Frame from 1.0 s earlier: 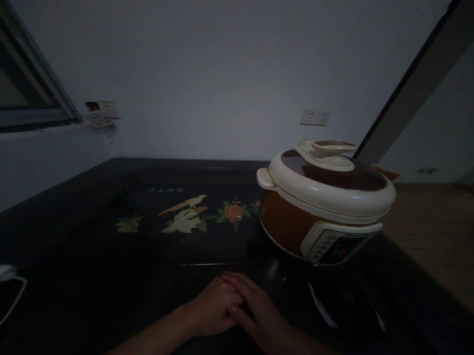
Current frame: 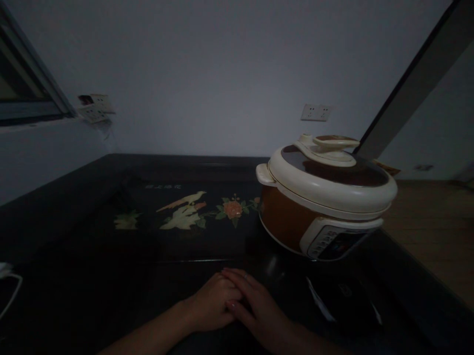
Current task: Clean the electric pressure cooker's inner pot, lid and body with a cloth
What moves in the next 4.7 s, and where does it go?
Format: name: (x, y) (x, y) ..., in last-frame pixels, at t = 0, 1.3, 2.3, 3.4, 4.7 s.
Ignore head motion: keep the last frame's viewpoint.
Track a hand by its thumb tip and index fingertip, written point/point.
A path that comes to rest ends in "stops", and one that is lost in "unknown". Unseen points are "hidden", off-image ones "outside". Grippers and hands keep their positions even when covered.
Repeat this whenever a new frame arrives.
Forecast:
left hand: (240, 309)/(243, 311) (240, 309)/(245, 311) (242, 310)/(248, 311) (243, 320)/(260, 318) (275, 172)/(275, 171)
right hand: (227, 305)/(221, 274) (227, 304)/(221, 273) (227, 304)/(221, 273) (242, 326)/(231, 278) (365, 167)/(361, 169)

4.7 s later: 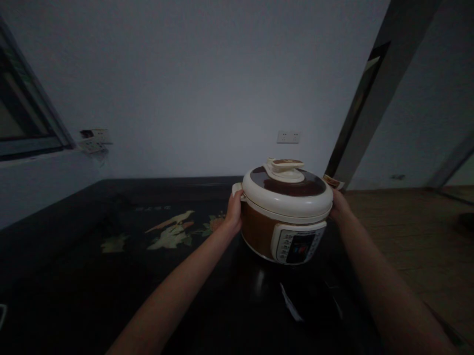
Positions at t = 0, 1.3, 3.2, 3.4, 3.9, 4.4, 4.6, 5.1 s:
brown and cream electric pressure cooker: (285, 213) (240, 225) (216, 218) (216, 219) (217, 220) (222, 217) (224, 217) (228, 218)
left hand: (245, 189)/(247, 188) (195, 202)/(197, 199) (169, 202)/(168, 197) (171, 195)/(181, 194) (173, 196)/(179, 194) (165, 199)/(173, 195) (163, 198)/(170, 195) unknown
right hand: (319, 181)/(317, 183) (284, 187)/(278, 189) (277, 229)/(275, 220) (262, 193)/(255, 194) (258, 189)/(252, 188) (257, 191)/(248, 190) (256, 192)/(246, 190) (288, 223)/(275, 218)

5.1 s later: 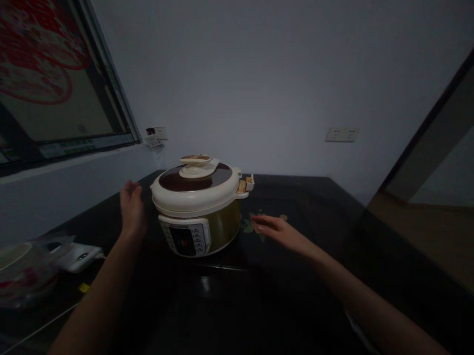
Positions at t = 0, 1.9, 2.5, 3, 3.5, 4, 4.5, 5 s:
black cloth with white edges: (372, 330) (179, 294) (177, 286) stops

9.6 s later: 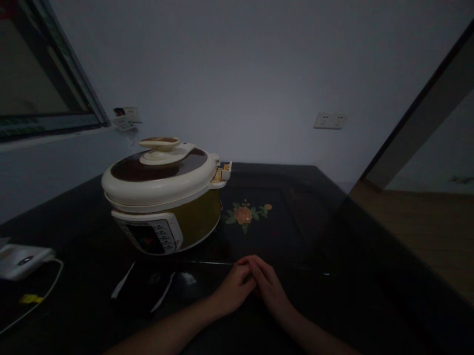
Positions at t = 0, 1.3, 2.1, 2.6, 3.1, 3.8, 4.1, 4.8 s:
brown and cream electric pressure cooker: (163, 197) (171, 203) (167, 202) (164, 198) (173, 200) (179, 202) stops
left hand: (258, 276)/(265, 282) (108, 164)/(129, 174) (122, 164)/(138, 168) (111, 161)/(137, 164) (127, 164)/(146, 165) (133, 167)/(152, 169) (136, 167)/(153, 171) (137, 166)/(157, 168)
right hand: (249, 260)/(238, 266) (214, 174)/(217, 172) (211, 173)/(214, 169) (214, 168)/(215, 165) (219, 168)/(223, 166) (227, 171)/(232, 168) (225, 170)/(231, 168) (224, 171)/(227, 169)

